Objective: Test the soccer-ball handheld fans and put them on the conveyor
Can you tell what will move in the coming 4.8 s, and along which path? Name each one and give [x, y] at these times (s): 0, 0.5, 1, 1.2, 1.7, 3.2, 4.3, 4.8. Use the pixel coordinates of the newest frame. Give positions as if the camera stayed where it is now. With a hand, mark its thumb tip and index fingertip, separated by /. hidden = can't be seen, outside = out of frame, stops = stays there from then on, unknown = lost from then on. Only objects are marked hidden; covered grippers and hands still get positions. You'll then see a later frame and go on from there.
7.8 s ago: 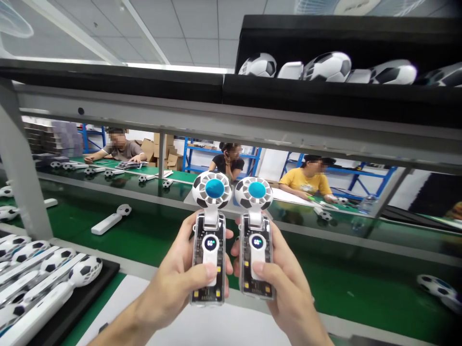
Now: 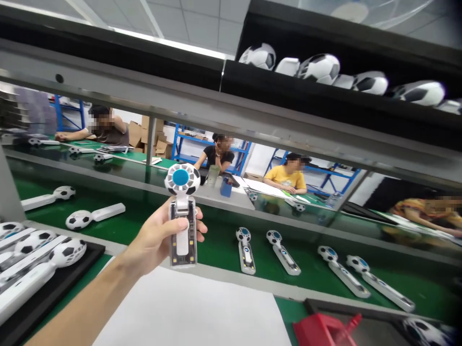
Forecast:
soccer-ball handheld fan: [183, 216] [176, 239] [168, 264] [183, 248] [167, 226] [190, 227] hidden [262, 260]
soccer-ball handheld fan: [94, 215] [94, 215] [94, 215] [94, 215] [94, 215] [142, 226] [221, 212] [260, 208]
soccer-ball handheld fan: [48, 199] [48, 199] [48, 199] [48, 199] [48, 199] [48, 199] [108, 217] [132, 211]

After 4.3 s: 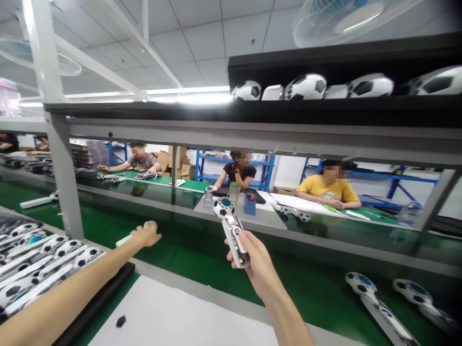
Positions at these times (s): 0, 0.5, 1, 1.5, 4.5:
soccer-ball handheld fan: [232, 232] [260, 226] [263, 227] [242, 235] [271, 247]
soccer-ball handheld fan: [137, 235] [156, 230] [209, 223] [197, 230] [173, 239]
left hand: [165, 230]/[162, 226] [166, 223]/[164, 226] [215, 238]/[208, 209] [205, 248]/[207, 225] [186, 219]/[188, 226]
right hand: [237, 231]/[230, 236] [272, 233]/[256, 222] [261, 240]/[267, 217] [237, 251]/[237, 221] [258, 234]/[261, 235]

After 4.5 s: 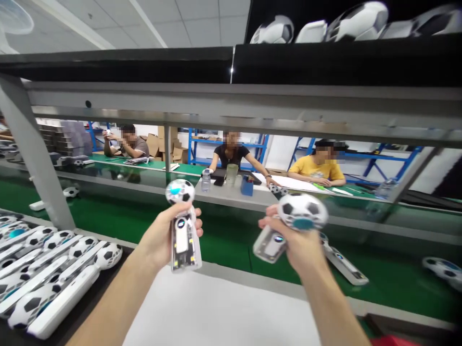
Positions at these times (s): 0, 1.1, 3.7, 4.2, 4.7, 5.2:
soccer-ball handheld fan: [287, 227] [255, 243] outside outside outside outside
soccer-ball handheld fan: [183, 226] [212, 228] outside outside outside outside
left hand: [195, 203]/[197, 211] [213, 215]/[227, 228] outside outside outside outside
right hand: [272, 214]/[274, 215] [251, 235]/[254, 234] outside unknown

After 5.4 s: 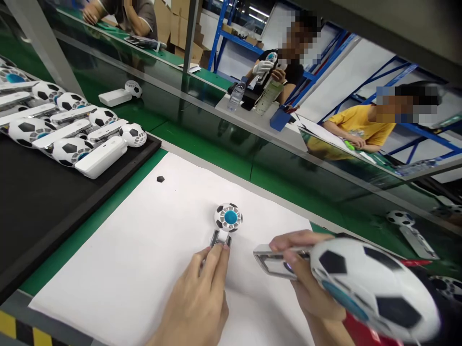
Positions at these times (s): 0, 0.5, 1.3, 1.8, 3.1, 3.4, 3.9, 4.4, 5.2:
soccer-ball handheld fan: [222, 237] [230, 254] [232, 252] [409, 274] hidden hidden hidden [330, 143] outside
soccer-ball handheld fan: [121, 94] [121, 94] [121, 94] [121, 94] [121, 94] [121, 94] [121, 94] [192, 120] [271, 104]
left hand: [214, 283]/[228, 247] [215, 286]/[231, 248] [217, 292]/[231, 253] [269, 227]/[251, 210] [378, 109]/[332, 76] [374, 110]/[328, 81] [328, 99]/[288, 98] [193, 132]/[188, 120] [240, 116]/[239, 122]

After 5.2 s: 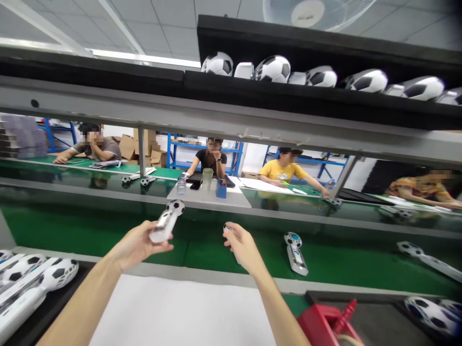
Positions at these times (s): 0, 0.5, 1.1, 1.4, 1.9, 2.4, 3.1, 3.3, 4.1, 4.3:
soccer-ball handheld fan: [167, 221] [224, 251] [214, 259] [225, 239] [233, 275] [234, 277] [223, 274] [221, 270] hidden hidden
left hand: [160, 225]/[166, 225] [218, 263]/[224, 245] [207, 270]/[220, 265] [201, 266]/[212, 240] [241, 306]/[240, 271] [246, 315]/[241, 274] [236, 292]/[233, 261] [234, 287]/[230, 259] unknown
right hand: [227, 229]/[226, 225] [224, 232]/[223, 215] [222, 237]/[228, 209] [215, 248]/[225, 217] [225, 237]/[233, 213] [227, 238]/[233, 215] [222, 235]/[226, 216] [221, 234]/[224, 214] [264, 237]/[256, 234] [237, 241]/[229, 239]

